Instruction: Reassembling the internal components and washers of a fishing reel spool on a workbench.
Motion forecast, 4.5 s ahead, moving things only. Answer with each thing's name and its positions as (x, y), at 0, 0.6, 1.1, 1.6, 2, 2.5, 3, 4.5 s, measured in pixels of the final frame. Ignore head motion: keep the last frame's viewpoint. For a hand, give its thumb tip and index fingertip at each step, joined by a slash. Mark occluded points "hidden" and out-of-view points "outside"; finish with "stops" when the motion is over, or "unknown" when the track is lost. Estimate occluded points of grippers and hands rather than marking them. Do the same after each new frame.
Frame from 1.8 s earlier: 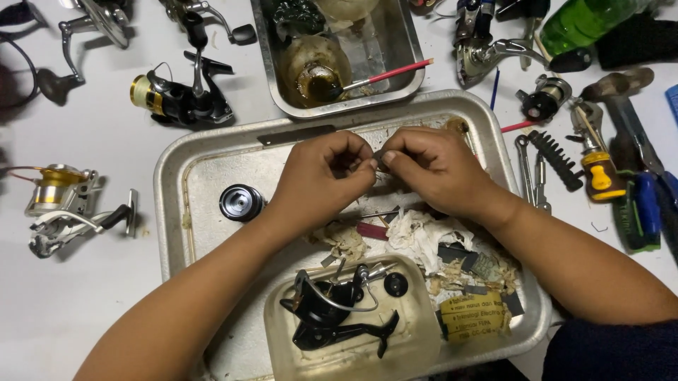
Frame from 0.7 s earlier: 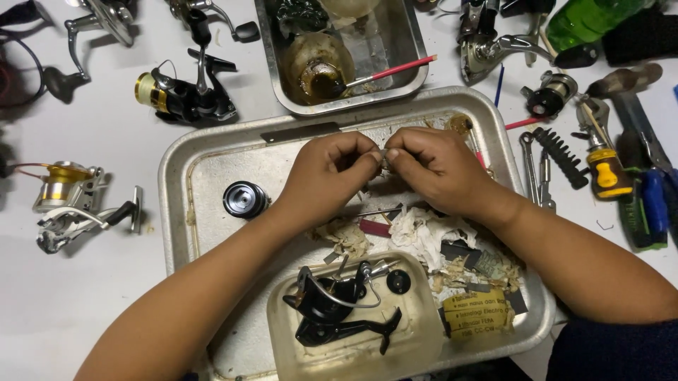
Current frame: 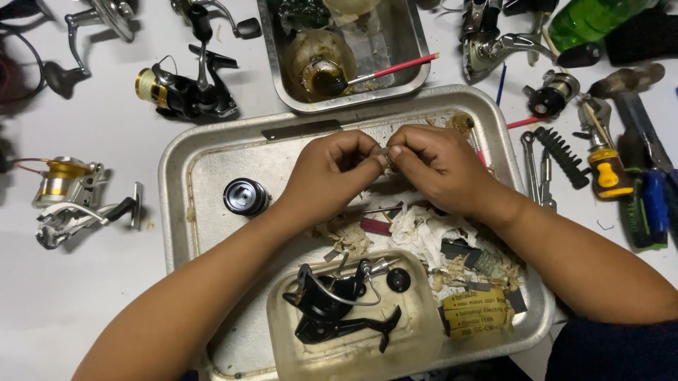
right hand: (391, 147)/(393, 166) (392, 145)/(393, 164) (395, 145)/(395, 166) (397, 150)/(392, 170) (399, 146)/(394, 155) (399, 152)/(398, 170) (398, 159)/(400, 178) (402, 150)/(397, 166)

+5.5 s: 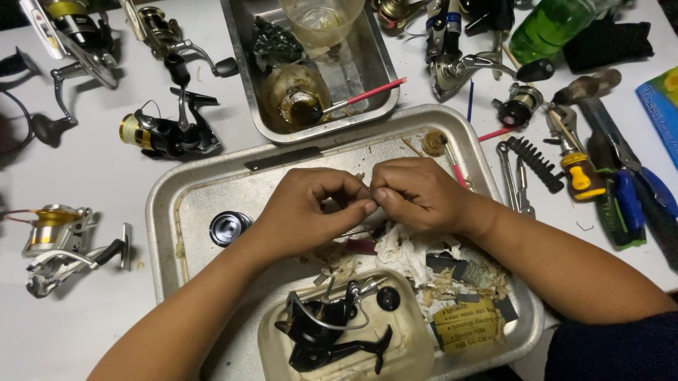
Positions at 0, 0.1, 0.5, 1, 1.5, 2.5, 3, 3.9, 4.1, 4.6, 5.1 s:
small dark sandpaper piece: (371, 192) (372, 191) (368, 179) (378, 194) (377, 194) (373, 183) (372, 189) (374, 193) (368, 166) (369, 152) (372, 141)
left hand: (371, 209)/(368, 209) (371, 203)/(369, 207) (361, 185)/(361, 193) (370, 201)/(370, 204) (368, 198)/(370, 206) (362, 188)/(363, 195) (364, 198)/(366, 198) (361, 193)/(364, 200) (352, 186)/(356, 184) (365, 215)/(365, 214) (390, 250)/(393, 238)
right hand: (375, 189)/(381, 203) (376, 187)/(382, 203) (376, 178)/(378, 191) (380, 187)/(393, 203) (378, 185)/(391, 204) (378, 178)/(382, 195) (375, 186)/(389, 203) (375, 191)/(386, 205) (375, 157)/(375, 170) (377, 155)/(369, 141) (375, 145)/(370, 137)

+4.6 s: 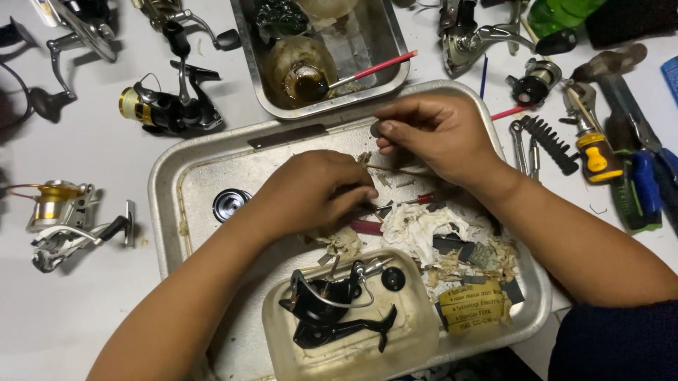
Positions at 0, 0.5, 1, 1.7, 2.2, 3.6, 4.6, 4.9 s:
crumpled white tissue: (416, 230) (425, 228) (424, 235) (408, 216) stops
stained brown tissue scrap: hidden (406, 158) (406, 158) (406, 158) (395, 148) (363, 135) (378, 129) (381, 128)
left hand: (373, 194)/(372, 194) (397, 231)/(400, 219) (411, 257)/(408, 244) (361, 177)/(359, 172) (345, 134)/(354, 114) (354, 137)/(346, 111) (341, 126)/(349, 114) (342, 126)/(349, 112)
right hand: (385, 133)/(378, 117) (384, 122)/(378, 112) (388, 115)/(383, 105) (406, 115)/(383, 117) (415, 149)/(419, 141) (370, 145)/(360, 113) (382, 135)/(376, 110) (381, 132)/(372, 105)

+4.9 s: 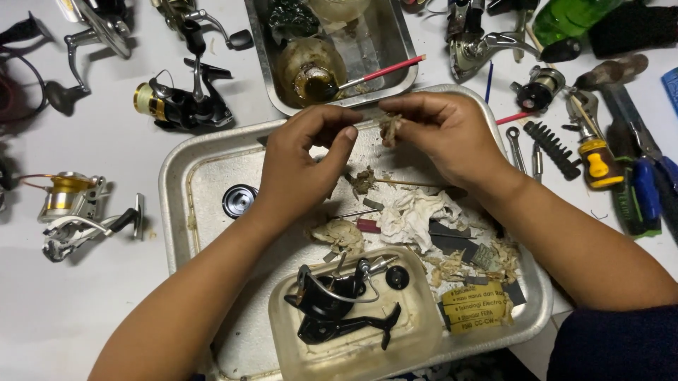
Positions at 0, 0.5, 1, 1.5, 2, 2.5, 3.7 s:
stained brown tissue scrap: (390, 128) (380, 136) (367, 155) (372, 149) (364, 134) (371, 143) (343, 147)
left hand: (353, 126)/(360, 112) (355, 131)/(363, 113) (382, 167)/(381, 139) (378, 159)/(382, 138) (355, 137)/(358, 120) (380, 152)/(379, 128) (352, 128)/(351, 131)
right hand: (389, 133)/(381, 106) (388, 141)/(379, 117) (380, 159)/(375, 135) (385, 145)/(382, 131) (384, 149)/(375, 118) (379, 144)/(380, 116) (381, 135)/(373, 119)

